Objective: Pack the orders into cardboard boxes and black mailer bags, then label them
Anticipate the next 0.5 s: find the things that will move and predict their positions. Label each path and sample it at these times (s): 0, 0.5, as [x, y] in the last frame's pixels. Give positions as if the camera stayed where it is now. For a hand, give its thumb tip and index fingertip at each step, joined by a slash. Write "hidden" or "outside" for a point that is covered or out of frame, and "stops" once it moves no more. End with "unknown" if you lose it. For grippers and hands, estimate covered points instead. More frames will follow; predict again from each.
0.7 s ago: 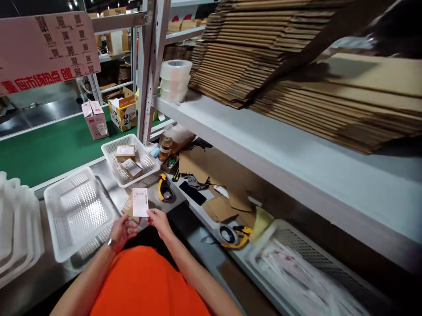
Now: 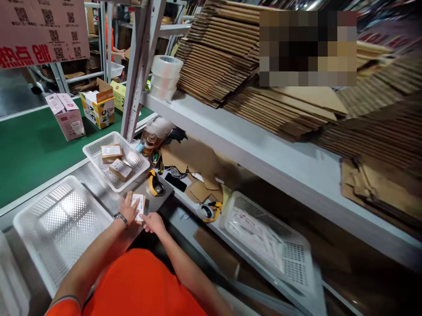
left hand: [137, 209]/[140, 200] [137, 226]/[138, 210]
right hand: [139, 216]/[144, 221] [138, 217]/[140, 202]

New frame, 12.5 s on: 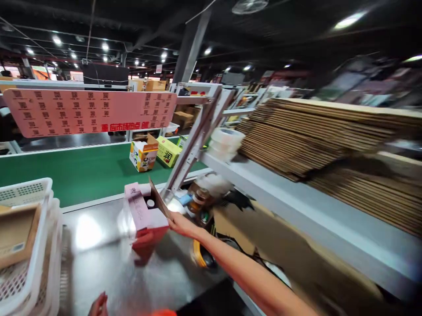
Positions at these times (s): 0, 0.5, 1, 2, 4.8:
pink carton: [146, 215] [153, 232] [150, 233] [152, 233] [161, 240]
white printed label slip: hidden hidden hidden [201, 212] [220, 187]
right hand: [165, 220]/[163, 221] [179, 245]/[171, 228] [175, 259]/[174, 255] [228, 201]/[221, 201] [205, 242]/[207, 239]

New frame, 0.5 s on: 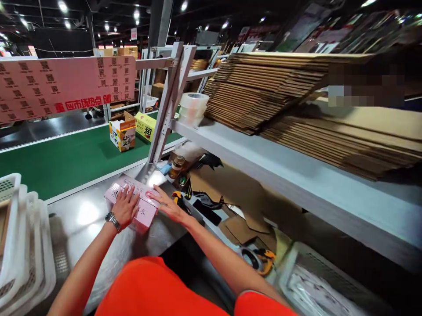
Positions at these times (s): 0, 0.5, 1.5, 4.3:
pink carton: [134, 203] [133, 204] [134, 204] [142, 207]
white printed label slip: hidden hidden [175, 177] [190, 151]
left hand: [136, 206]/[139, 195] [134, 207]/[138, 197] [134, 205]/[139, 196] [145, 216]/[141, 200]
right hand: [157, 208]/[150, 196] [157, 220]/[156, 216] [191, 162]/[187, 163] [180, 200]/[182, 197]

